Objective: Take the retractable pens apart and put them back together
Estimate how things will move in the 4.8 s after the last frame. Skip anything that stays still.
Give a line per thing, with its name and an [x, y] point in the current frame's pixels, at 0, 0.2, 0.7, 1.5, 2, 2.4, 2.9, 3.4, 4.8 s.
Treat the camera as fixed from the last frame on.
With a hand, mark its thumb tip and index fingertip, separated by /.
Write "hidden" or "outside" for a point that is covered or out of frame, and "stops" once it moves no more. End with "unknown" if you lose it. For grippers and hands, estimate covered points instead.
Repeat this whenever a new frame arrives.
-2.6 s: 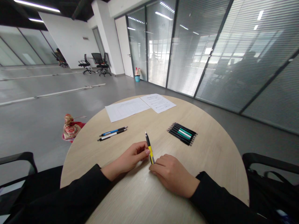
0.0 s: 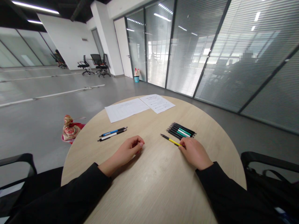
white and black pen: [112, 136] [112, 136] [112, 136] [112, 136] [112, 136] [112, 136] [112, 136] hidden [152, 142]
left hand: [145, 145]/[143, 147] [145, 144]/[143, 147] [146, 146]/[143, 149] [146, 146]/[144, 150] [146, 146]/[144, 149] [144, 144]/[142, 148] [127, 133]/[128, 132] [123, 133]/[123, 131] [141, 139]/[138, 141]
right hand: [181, 146]/[181, 147] [184, 145]/[184, 147] [185, 144]/[185, 146] [185, 143]/[186, 146] [185, 143]/[186, 145] [181, 142]/[182, 145] [172, 149]/[175, 153] [171, 150]/[173, 155] [161, 146]/[159, 146]

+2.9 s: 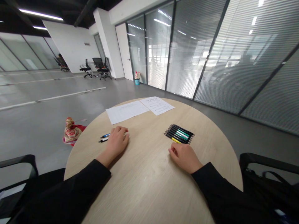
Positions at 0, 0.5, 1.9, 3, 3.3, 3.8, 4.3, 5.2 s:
white and black pen: [105, 139] hidden [151, 143] stops
left hand: [128, 134]/[128, 133] [124, 134]/[124, 133] [141, 140]/[138, 142] [142, 146]/[138, 145] stops
right hand: [171, 149]/[173, 154] [170, 151]/[172, 156] [160, 147]/[158, 147] [165, 141]/[161, 139] [165, 140]/[161, 140] [165, 140]/[164, 141] stops

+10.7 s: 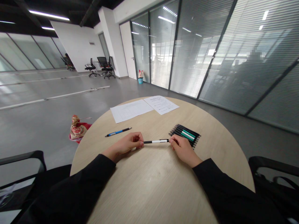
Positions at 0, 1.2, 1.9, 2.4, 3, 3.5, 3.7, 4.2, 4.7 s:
left hand: [145, 145]/[141, 144] [146, 146]/[144, 144] [146, 142]/[143, 141] [146, 140]/[141, 140] [146, 138]/[143, 139] [145, 137]/[142, 142] [146, 137]/[144, 138] [146, 142]/[144, 140] [146, 142]/[145, 137]
right hand: [170, 140]/[171, 145] [168, 144]/[165, 146] stops

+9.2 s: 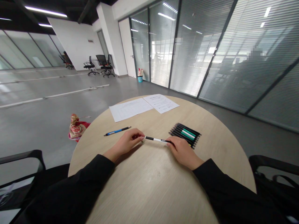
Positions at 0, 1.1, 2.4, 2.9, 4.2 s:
white and black pen: [157, 140] [163, 132] [160, 142] stops
thin ink refill: hidden [140, 126] [147, 137] [153, 140] [157, 147]
left hand: [144, 138]/[144, 139] [134, 126]/[132, 129] [141, 135]/[140, 137] [143, 136]/[141, 139] [139, 139]/[138, 141]
right hand: [168, 143]/[165, 144] [173, 137]/[170, 137] [169, 145]/[168, 147] [167, 143]/[166, 144] [165, 150]/[167, 154]

